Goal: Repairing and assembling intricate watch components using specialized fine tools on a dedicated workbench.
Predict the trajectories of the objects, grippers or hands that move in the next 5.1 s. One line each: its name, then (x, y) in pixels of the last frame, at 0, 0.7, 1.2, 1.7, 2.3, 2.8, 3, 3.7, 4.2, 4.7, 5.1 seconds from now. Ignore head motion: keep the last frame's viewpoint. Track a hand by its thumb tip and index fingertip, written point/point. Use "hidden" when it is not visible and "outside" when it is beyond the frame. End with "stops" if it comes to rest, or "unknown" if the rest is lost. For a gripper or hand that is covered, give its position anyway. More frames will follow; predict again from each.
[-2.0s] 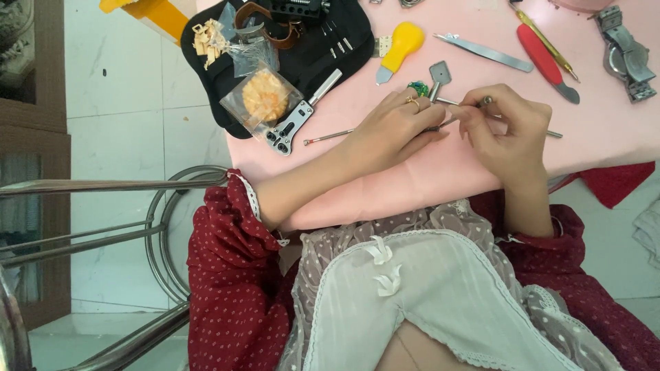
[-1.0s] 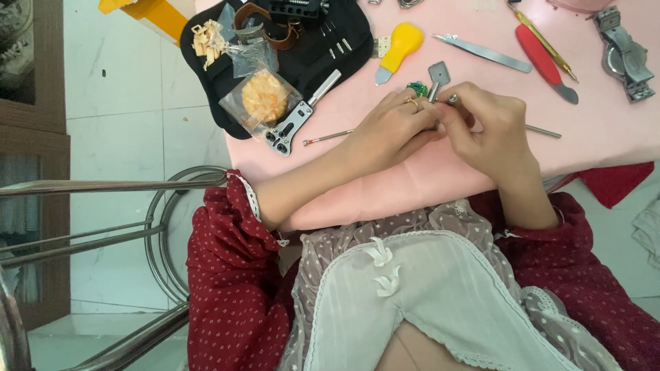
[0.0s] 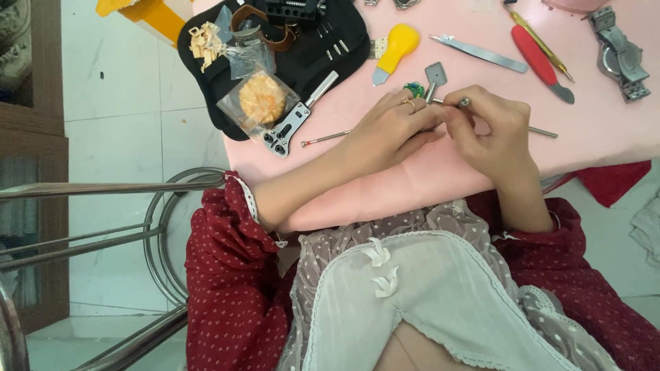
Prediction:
small silver precision screwdriver: (460, 105) (457, 101) (464, 106) (464, 106) (462, 115) (458, 120) (456, 123) (452, 129) stops
right hand: (443, 101)/(443, 114) (444, 97)/(441, 111) (450, 102)/(449, 114) (446, 101)/(447, 113) (442, 109)/(445, 115) (440, 114)/(444, 119) (438, 115)/(443, 122) (433, 122)/(440, 129) (425, 130)/(435, 123) stops

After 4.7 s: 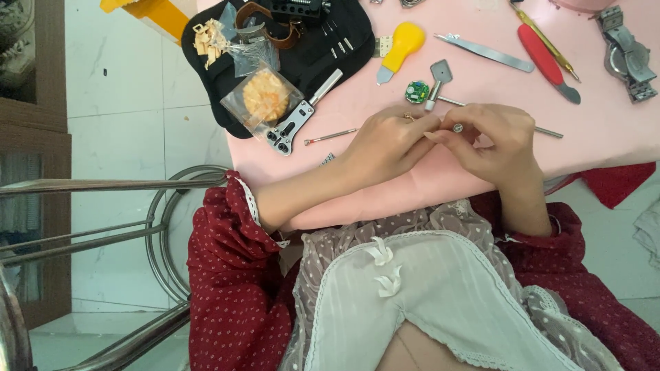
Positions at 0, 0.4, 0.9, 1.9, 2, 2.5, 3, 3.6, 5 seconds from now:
left hand: (440, 135)/(442, 125) (437, 134)/(443, 123) (435, 134)/(443, 120) (434, 134)/(444, 120) (435, 134)/(444, 120) (435, 134)/(442, 122) (435, 135)/(441, 121) (441, 134)/(431, 135) (441, 135)/(435, 132)
right hand: (430, 128)/(442, 125) (430, 127)/(442, 123) (430, 127)/(442, 123) (429, 127)/(442, 124) (429, 127)/(442, 124) (430, 127)/(442, 122) (429, 127)/(442, 121) (522, 77)/(544, 82) (511, 89)/(528, 94)

